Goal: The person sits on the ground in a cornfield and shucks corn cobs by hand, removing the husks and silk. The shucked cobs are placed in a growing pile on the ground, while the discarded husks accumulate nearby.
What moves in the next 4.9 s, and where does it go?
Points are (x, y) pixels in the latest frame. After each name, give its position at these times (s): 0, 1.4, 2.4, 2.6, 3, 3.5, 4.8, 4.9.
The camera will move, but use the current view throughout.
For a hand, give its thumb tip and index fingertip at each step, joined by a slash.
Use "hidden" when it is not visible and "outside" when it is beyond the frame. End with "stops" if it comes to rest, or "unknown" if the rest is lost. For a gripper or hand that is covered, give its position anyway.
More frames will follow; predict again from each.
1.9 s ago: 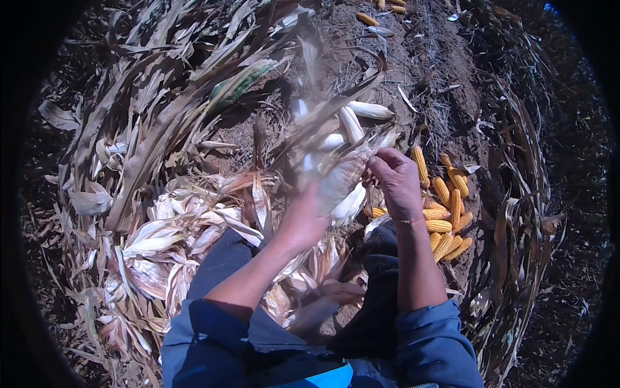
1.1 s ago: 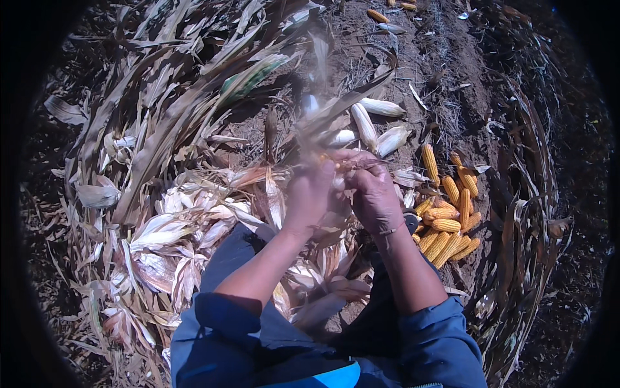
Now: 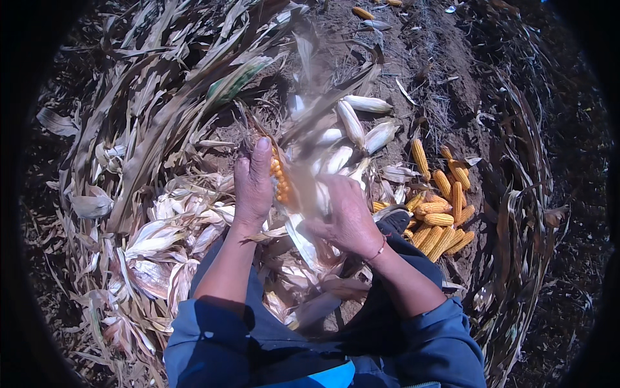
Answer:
small corn ear with patchy kernels: (278, 175) (336, 160) (338, 176) (360, 175) (382, 168) (378, 179) (361, 168) (356, 163)
pale dry corn husk: hidden hidden hidden (320, 194) (315, 190) (345, 215) hidden hidden
left hand: (260, 140)/(276, 146) (293, 161)/(293, 151) (290, 155)/(305, 178) (285, 156)/(309, 168) (282, 167)/(277, 174) (350, 225)/(344, 198) (351, 204)/(343, 185) (343, 197)/(337, 190)
right hand: (307, 220)/(322, 174) (323, 207)/(319, 185) (322, 179)/(324, 169) (381, 142)/(375, 143) (419, 141)/(412, 141) (407, 143)/(396, 144) (371, 161)/(357, 143) (362, 166)/(356, 140)

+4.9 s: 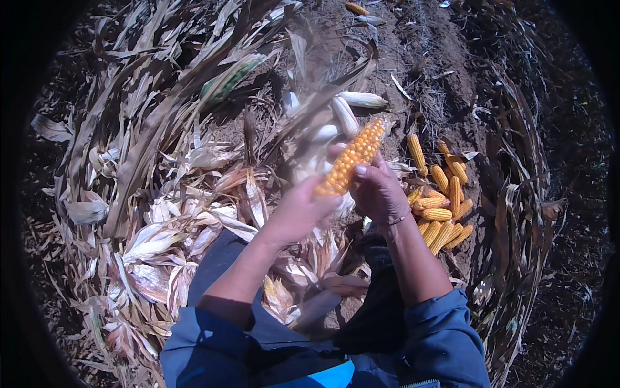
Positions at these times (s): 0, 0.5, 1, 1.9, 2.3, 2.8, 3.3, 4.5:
small corn ear with patchy kernels: (352, 159) (358, 151) (408, 143) (438, 181) stops
large plump corn ear: hidden hidden (308, 193) (316, 187) (299, 187) (299, 188) (314, 185) (296, 166)
left hand: (340, 195)/(334, 187) (297, 177)/(294, 176) (220, 134)/(225, 139) (248, 170)/(236, 149) (255, 176)/(253, 155) (283, 139)/(277, 122) (281, 150)/(292, 118) (240, 139)/(244, 137)
right hand: (360, 163)/(352, 137) (342, 174)/(355, 139) (413, 143)/(412, 139) (315, 213)/(329, 205) (296, 206)/(300, 214) (333, 240)/(337, 232) (320, 233)/(334, 182) (290, 214)/(288, 183)

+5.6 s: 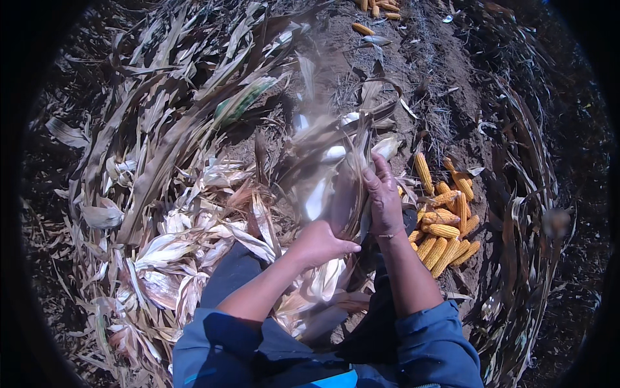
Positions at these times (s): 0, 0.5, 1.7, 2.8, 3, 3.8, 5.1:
large plump corn ear: (347, 199) (345, 198) (250, 189) (300, 199) (301, 189) (371, 177) (336, 197)
long-leaved pale corn husk: hidden hidden hidden hidden hidden (316, 206) (336, 243)
left hand: (357, 246)/(345, 223) (337, 240)/(339, 200) (211, 156)/(226, 153) (273, 174)/(284, 173) (266, 173)/(272, 168) (306, 200)/(304, 194) (343, 231)/(336, 213)
right hand: (366, 166)/(365, 150) (365, 173)/(360, 170) (322, 236)/(327, 236) (297, 232)/(307, 200) (291, 226)/(301, 196) (404, 149)/(394, 145) (360, 161)/(350, 159)

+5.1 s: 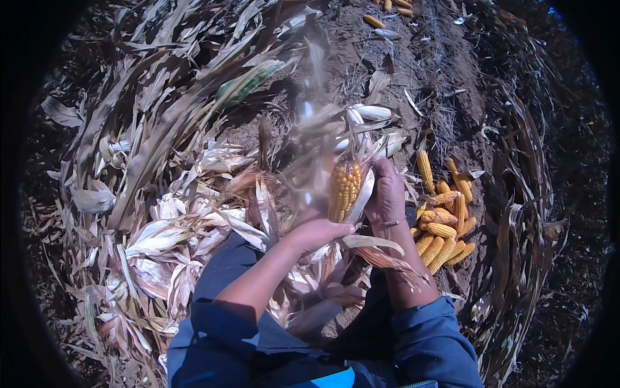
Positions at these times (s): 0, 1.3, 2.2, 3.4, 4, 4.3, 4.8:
large plump corn ear: (346, 190) (287, 192) (303, 185) (380, 179) (368, 175) (377, 179) (396, 176)
long-leaved pale corn husk: (341, 238) (311, 222) (311, 236) (334, 239) (324, 230) (324, 231) (337, 207)
left hand: (350, 226)/(343, 206) (271, 154)/(288, 164) (315, 162)/(305, 157) (349, 229)/(342, 203) (343, 229)/(333, 219) (340, 242)/(328, 231) (342, 225)/(343, 185)
right hand: (374, 155)/(363, 153) (342, 174)/(334, 191) (305, 219)/(317, 179) (388, 171)/(376, 154) (354, 171)/(357, 163) (361, 174)/(358, 170) (391, 164)/(385, 156)

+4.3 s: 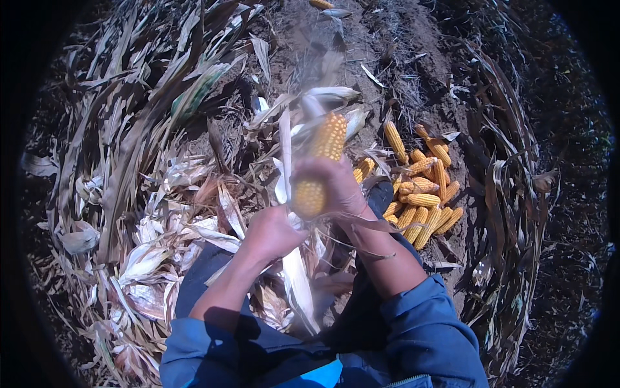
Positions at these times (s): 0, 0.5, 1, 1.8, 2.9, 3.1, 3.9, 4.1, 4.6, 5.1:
large plump corn ear: (321, 163) (346, 155) (329, 159) (321, 160) (386, 144) (442, 138) (377, 148) stops
corn ear in pale pinkish husk: hidden hidden hidden hidden (321, 195) (321, 195) (328, 187) (332, 187) (285, 166) (303, 170)
long-leaved pale corn husk: (291, 225) (298, 198) (294, 217) (287, 223) (173, 159) (167, 167) (148, 196) stops
left hand: (305, 233)/(293, 224) (302, 217)/(294, 175) (317, 212)/(290, 148) (312, 209)/(296, 194) (178, 172)/(158, 141) (160, 172)/(122, 152) (237, 219)/(233, 192) (245, 227)/(242, 200) (265, 205)/(254, 170) (302, 213)/(291, 149)
right hand: (306, 161)/(304, 157) (338, 143)/(332, 136) (311, 161)/(311, 146) (291, 164)/(309, 144) (393, 126)/(383, 127) (456, 137)/(447, 130) (313, 200)/(329, 196) (317, 200)/(336, 197) (288, 185)/(291, 171) (309, 178)/(306, 163)

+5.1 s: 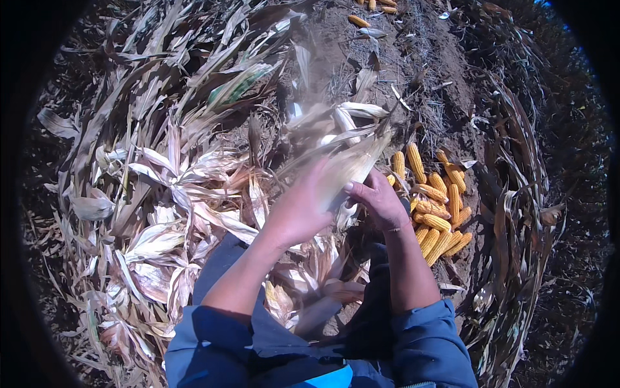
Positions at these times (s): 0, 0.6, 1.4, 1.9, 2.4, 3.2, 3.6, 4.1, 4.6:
corn ear in pale pinkish husk: (349, 170) (344, 162) (242, 163) (303, 167) (286, 175) (302, 194) (319, 252) (344, 294) (350, 289)
left hand: (334, 213)/(333, 151) (354, 201)/(328, 155) (225, 141)/(234, 138) (289, 159)/(287, 150) (267, 169)/(283, 152) (282, 180)/(273, 198) (291, 235)/(284, 246) (305, 261)/(316, 259) (315, 258)/(325, 252)
right hand: (346, 181)/(341, 168) (365, 155)/(357, 156) (292, 256)/(292, 249) (286, 216)/(296, 170) (294, 213)/(313, 177) (297, 229)/(325, 200) (307, 281)/(337, 254) (313, 308)/(343, 269) (319, 308)/(339, 266)

